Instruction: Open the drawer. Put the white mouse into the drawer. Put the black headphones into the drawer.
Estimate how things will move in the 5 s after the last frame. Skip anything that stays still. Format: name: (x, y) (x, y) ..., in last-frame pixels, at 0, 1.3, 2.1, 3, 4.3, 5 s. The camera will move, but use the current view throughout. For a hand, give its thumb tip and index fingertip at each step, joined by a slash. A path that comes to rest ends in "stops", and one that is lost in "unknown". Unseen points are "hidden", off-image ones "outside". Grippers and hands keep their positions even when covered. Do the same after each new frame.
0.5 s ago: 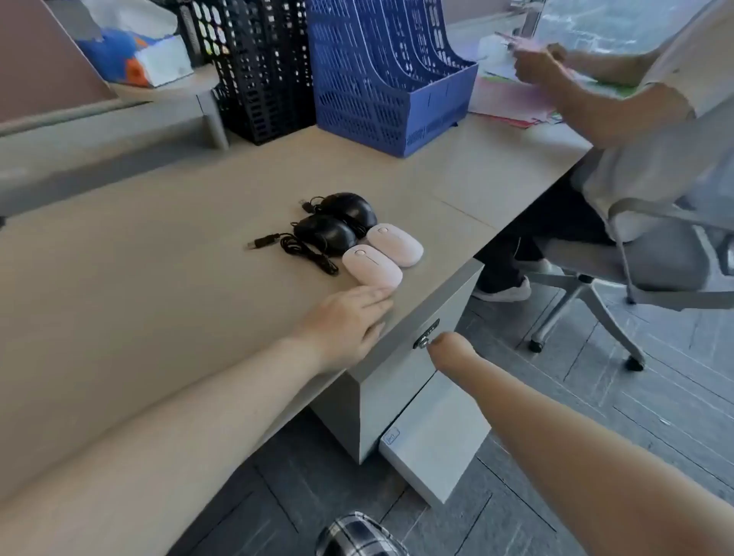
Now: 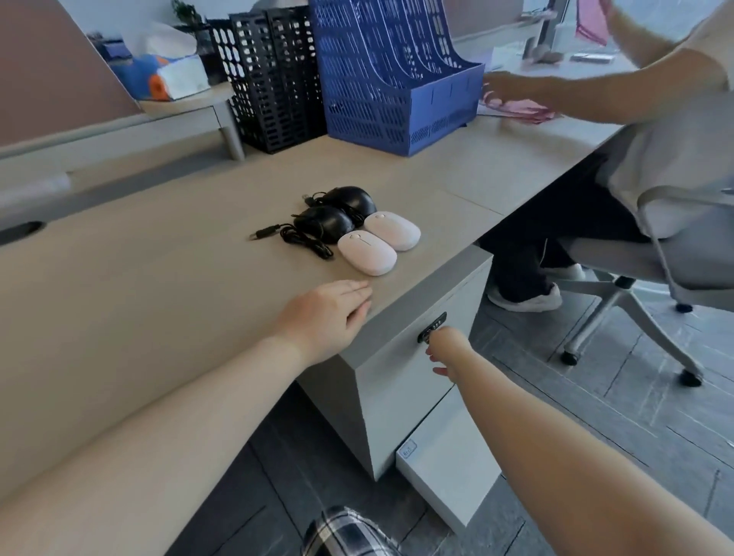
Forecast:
gray cabinet drawer: (424, 332) (464, 382) (485, 404) stops
white wireless mouse: (367, 252) (367, 252) (367, 252) (395, 270) hidden (431, 379)
white wireless mouse: (392, 230) (392, 230) (392, 230) (431, 258) (452, 358) (456, 360)
left hand: (365, 304)/(368, 299) (382, 333)/(375, 314) (378, 283)/(362, 258) (432, 280)/(364, 248) (466, 394)/(414, 356) (426, 269)/(419, 274)
right hand: (430, 338)/(428, 340) (520, 370)/(526, 382) (468, 294)/(484, 312) (420, 265)/(440, 245) (461, 372)/(467, 362) (422, 231)/(427, 242)

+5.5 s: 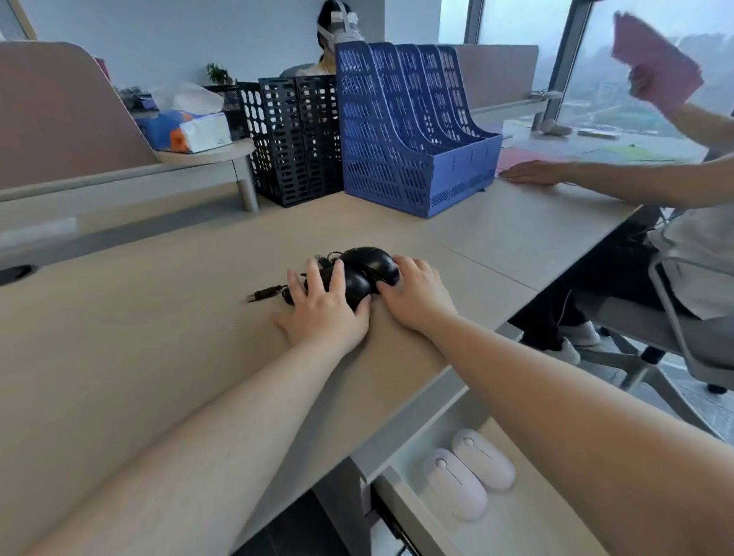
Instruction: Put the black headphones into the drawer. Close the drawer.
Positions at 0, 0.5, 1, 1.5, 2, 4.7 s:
gray cabinet drawer: (505, 504) (505, 504) (505, 504) (505, 504) (505, 504) (482, 476)
black wired mouse: (342, 287) (321, 277) (328, 303) (481, 386) (534, 498) (445, 485)
black wired mouse: (370, 266) (366, 265) (391, 300) (558, 404) (630, 514) (475, 452)
left hand: (370, 293)/(339, 259) (347, 296)/(336, 278) (340, 309)/(351, 296) (501, 389)/(502, 367) (562, 531)/(562, 494) (453, 345)/(430, 344)
right hand: (382, 279)/(391, 256) (364, 281)/(369, 250) (375, 313)/(385, 277) (527, 412)/(522, 372) (601, 524)/(581, 482) (539, 430)/(537, 416)

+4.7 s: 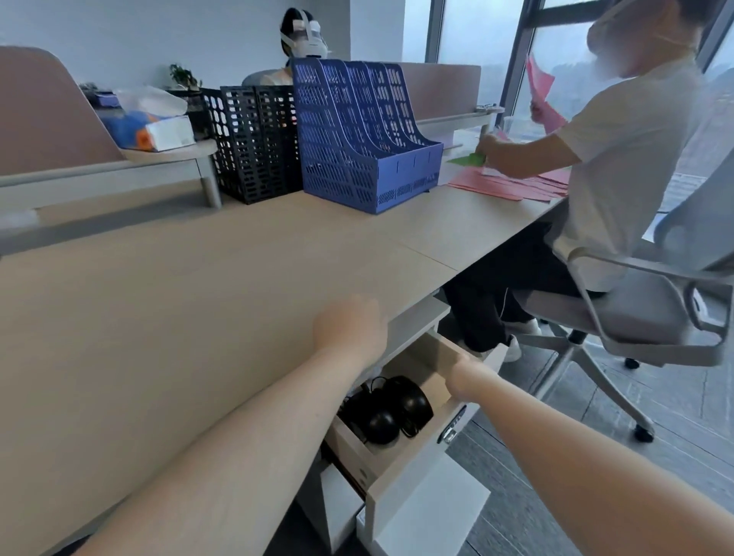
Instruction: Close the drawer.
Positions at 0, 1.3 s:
gray cabinet drawer: (419, 430) (387, 384)
left hand: (380, 308)/(364, 310) (341, 303)/(313, 281)
right hand: (455, 381)/(457, 372) (418, 369)/(409, 354)

